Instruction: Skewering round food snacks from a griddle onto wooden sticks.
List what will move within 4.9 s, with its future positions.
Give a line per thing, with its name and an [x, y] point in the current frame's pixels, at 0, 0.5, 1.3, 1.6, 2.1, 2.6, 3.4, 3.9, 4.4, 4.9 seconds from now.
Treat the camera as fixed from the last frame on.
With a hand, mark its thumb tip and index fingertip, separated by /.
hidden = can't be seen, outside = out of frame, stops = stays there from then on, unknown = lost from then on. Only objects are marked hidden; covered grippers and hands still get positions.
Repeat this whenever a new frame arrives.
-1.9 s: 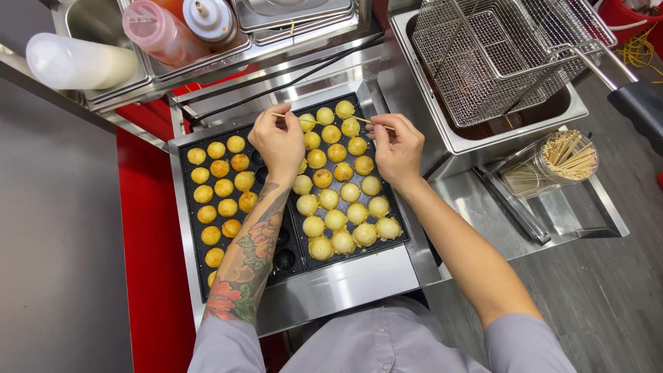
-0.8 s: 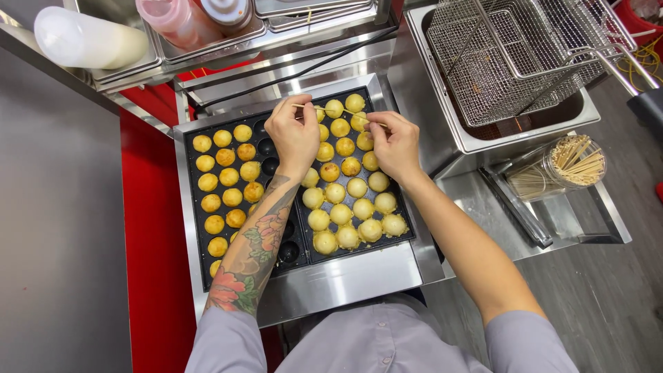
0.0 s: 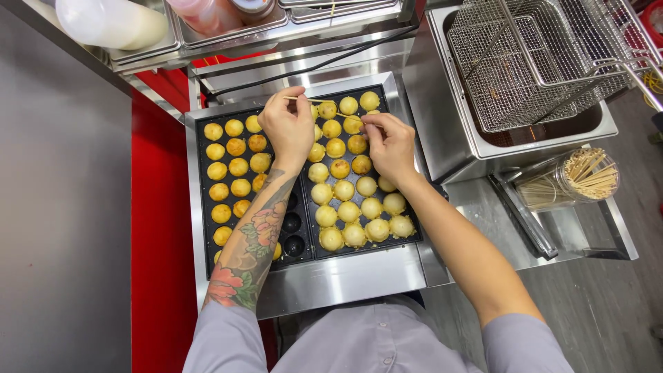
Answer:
wooden skewer: [307, 99] [308, 99] [272, 108] [272, 112] [275, 112] [279, 109] [279, 114] [270, 123] [277, 125] [276, 131]
wooden skewer: [352, 117] [360, 120] [335, 126] [343, 120] [326, 118] [323, 117] [338, 116] [334, 138] [335, 130] [354, 127]
pale yellow takoyaki ball: hidden hidden [306, 112] [303, 116] [300, 113] [302, 113] [302, 110] [292, 114] stops
left hand: [302, 94]/[303, 90] [303, 93]/[305, 90] [265, 101]/[266, 98] [263, 104]/[264, 101] [275, 109]/[276, 105] [273, 105]/[274, 101] [274, 110]/[275, 107] [262, 116]/[263, 113] [271, 118]/[272, 115] [268, 127]/[269, 123]
right hand: [369, 123]/[363, 119] [372, 120]/[366, 118] [348, 126]/[341, 123] [355, 117]/[349, 115] [334, 115]/[330, 112] [331, 111]/[327, 110] [351, 112]/[347, 112] [344, 136]/[340, 135] [346, 123]/[342, 124] [365, 127]/[360, 125]

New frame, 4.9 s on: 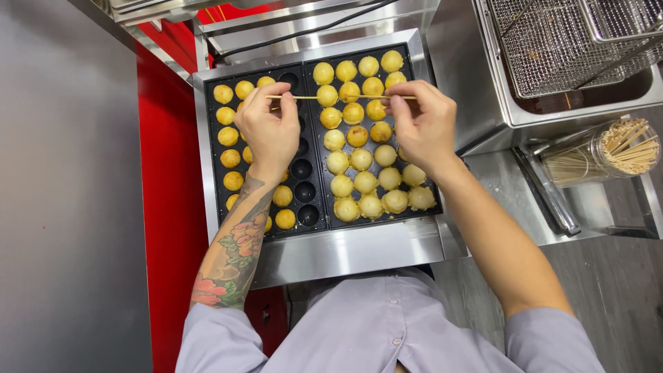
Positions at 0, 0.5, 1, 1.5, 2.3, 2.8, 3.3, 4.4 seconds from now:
wooden skewer: [293, 97] [282, 160] [283, 160] [286, 164] [282, 192] [289, 197] [285, 198] [321, 193]
wooden skewer: [381, 97] [376, 170] [362, 169] [348, 170] [351, 194] [350, 188] [363, 194] [382, 197]
pale yellow takoyaki ball: [334, 140] [334, 140] [324, 147] [317, 150] [322, 149] stops
pale yellow takoyaki ball: [338, 162] [338, 162] [338, 162] [338, 162] [323, 169] [323, 169] [325, 170] [331, 174]
left hand: [285, 93]/[286, 89] [273, 156]/[275, 151] [273, 158]/[272, 152] [283, 161]/[282, 157] [275, 193]/[272, 186] [282, 199]/[281, 193] [279, 201]/[275, 195] [314, 196]/[312, 190]
right hand: [393, 98]/[387, 96] [398, 182]/[396, 177] [372, 174]/[366, 168] [363, 178]/[358, 171] [373, 208]/[367, 200] [372, 205]/[367, 198] [378, 217]/[379, 212] [406, 216]/[405, 209]

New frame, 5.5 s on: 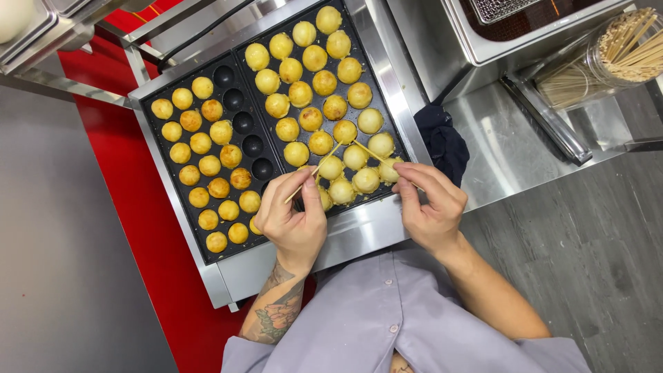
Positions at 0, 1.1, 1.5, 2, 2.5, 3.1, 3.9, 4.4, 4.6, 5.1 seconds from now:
wooden skewer: [314, 171] [339, 149] [343, 156] [336, 167] [344, 177] [313, 187] [313, 194] [294, 195] [288, 198] [286, 198]
wooden skewer: [379, 159] [435, 158] [428, 161] [427, 177] [432, 179] [390, 171] [398, 183] [365, 178] [373, 190] [365, 190]
left hand: [308, 174]/[306, 168] [334, 150]/[334, 143] [335, 159]/[334, 152] [332, 169]/[330, 162] [342, 175]/[340, 168] [304, 187]/[303, 181] [308, 195]/[306, 189] [286, 198]/[284, 193] [279, 203]/[277, 197] [276, 203]/[272, 198]
right hand: [406, 176]/[403, 167] [452, 167]/[450, 161] [444, 177]/[443, 169] [441, 186]/[438, 180] [453, 185]/[451, 179] [413, 196]/[415, 191] [418, 199]/[419, 193] [389, 202]/[388, 197] [390, 198]/[386, 190] [397, 205]/[395, 199]

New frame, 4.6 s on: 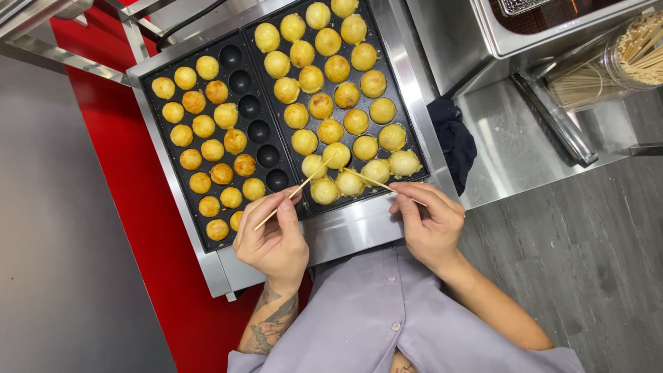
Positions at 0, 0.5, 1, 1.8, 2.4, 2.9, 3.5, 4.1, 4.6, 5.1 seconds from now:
wooden skewer: [294, 193] [292, 193] [271, 201] [260, 213] [258, 220] [259, 220] [295, 209] [293, 212] [301, 212] [300, 219]
wooden skewer: [381, 185] [374, 186] [347, 184] [351, 194] [364, 203] [351, 201] [376, 192] [405, 204] [396, 211] [418, 197]
pale yellow takoyaki ball: [324, 191] [324, 191] [324, 191] [324, 191] [315, 183] [307, 182] [316, 195] stops
pale yellow takoyaki ball: [350, 182] [350, 182] [350, 182] [350, 182] [350, 182] [350, 182] [340, 174] [338, 173] [341, 174] [350, 176]
left hand: [284, 197]/[282, 191] [281, 197]/[277, 193] [261, 206]/[257, 200] [250, 220]/[246, 214] [246, 224]/[242, 219] [250, 222]/[247, 218] [288, 212]/[286, 205] [286, 215]/[284, 209] [295, 215]/[292, 208] [293, 222]/[289, 216]
right hand: [398, 194]/[395, 187] [406, 203]/[405, 196] [369, 208]/[367, 202] [381, 213]/[381, 208] [379, 210]/[374, 204] [382, 209]/[376, 205] [403, 212]/[402, 207] [427, 209]/[424, 201] [416, 216]/[415, 211] [445, 200]/[439, 193]

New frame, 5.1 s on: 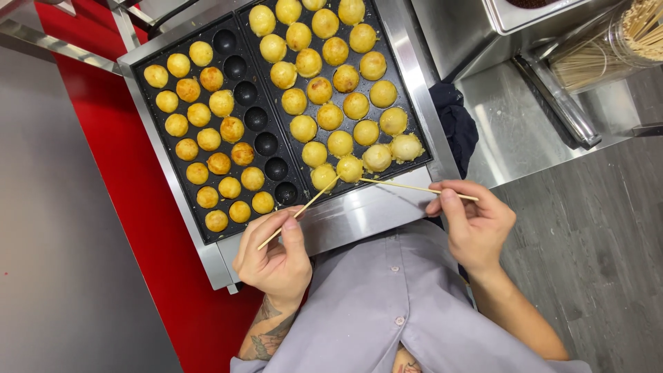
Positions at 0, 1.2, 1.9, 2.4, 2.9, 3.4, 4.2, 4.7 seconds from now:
wooden skewer: [298, 212] [345, 209] [362, 206] [348, 218] [347, 222] [331, 228] [329, 245] [317, 220]
wooden skewer: [418, 189] [447, 207] [435, 190] [441, 196] [446, 191] [411, 184] [410, 199] [337, 221]
pale yellow takoyaki ball: [349, 168] [310, 180] stops
pale yellow takoyaki ball: [377, 157] [377, 164] [326, 157] stops
pale yellow takoyaki ball: [406, 147] [406, 147] [388, 161] [377, 169] [371, 164] [359, 168] [351, 145] [351, 145]
left hand: [291, 215]/[287, 209] [339, 212]/[337, 205] [358, 210]/[357, 203] [342, 222]/[339, 217] [338, 232]/[334, 226] [325, 237]/[320, 229] [325, 253]/[319, 249] [369, 262]/[367, 230]
right hand: [446, 191]/[440, 185] [472, 214]/[470, 208] [463, 212]/[465, 208] [463, 198]/[455, 193] [469, 190]/[462, 186] [437, 195]/[436, 193] [447, 217]/[449, 214] [377, 251]/[376, 257]

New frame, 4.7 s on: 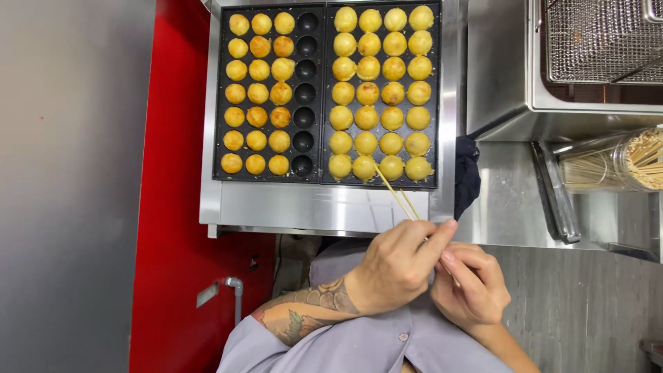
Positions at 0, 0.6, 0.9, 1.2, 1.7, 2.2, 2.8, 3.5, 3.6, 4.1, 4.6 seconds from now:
wooden skewer: [398, 200] [231, 73] [239, 63] [237, 49] [239, 44] [244, 51] [191, 42] [250, 18] [257, 17] [255, 10] [241, 13]
wooden skewer: [411, 208] [313, 109] [292, 65] [308, 70] [309, 62] [316, 50] [282, 42] [322, 29] [322, 31] [326, 23] [314, 20]
golden-brown takoyaki ball: [283, 69] [283, 69] [283, 69] [289, 53] [289, 54] [293, 58] [251, 46] hidden hidden hidden hidden
left hand: [435, 253]/[450, 221] [225, 84]/[221, 69] [228, 56]/[229, 49] [229, 48]/[232, 41] [232, 41]/[234, 34] [237, 44]/[238, 38] [179, 36]/[183, 30] [243, 10]/[244, 3] [251, 8]/[251, 3] outside [233, 1]/outside
right hand: [439, 247]/[446, 249] [337, 141]/[334, 135] [307, 84]/[302, 79] [324, 75]/[319, 71] [327, 60]/[322, 59] [331, 49]/[327, 47] [299, 40]/[294, 38] [336, 27]/[332, 25] [335, 28]/[331, 27] [343, 18]/[338, 16] [328, 11]/[323, 12]

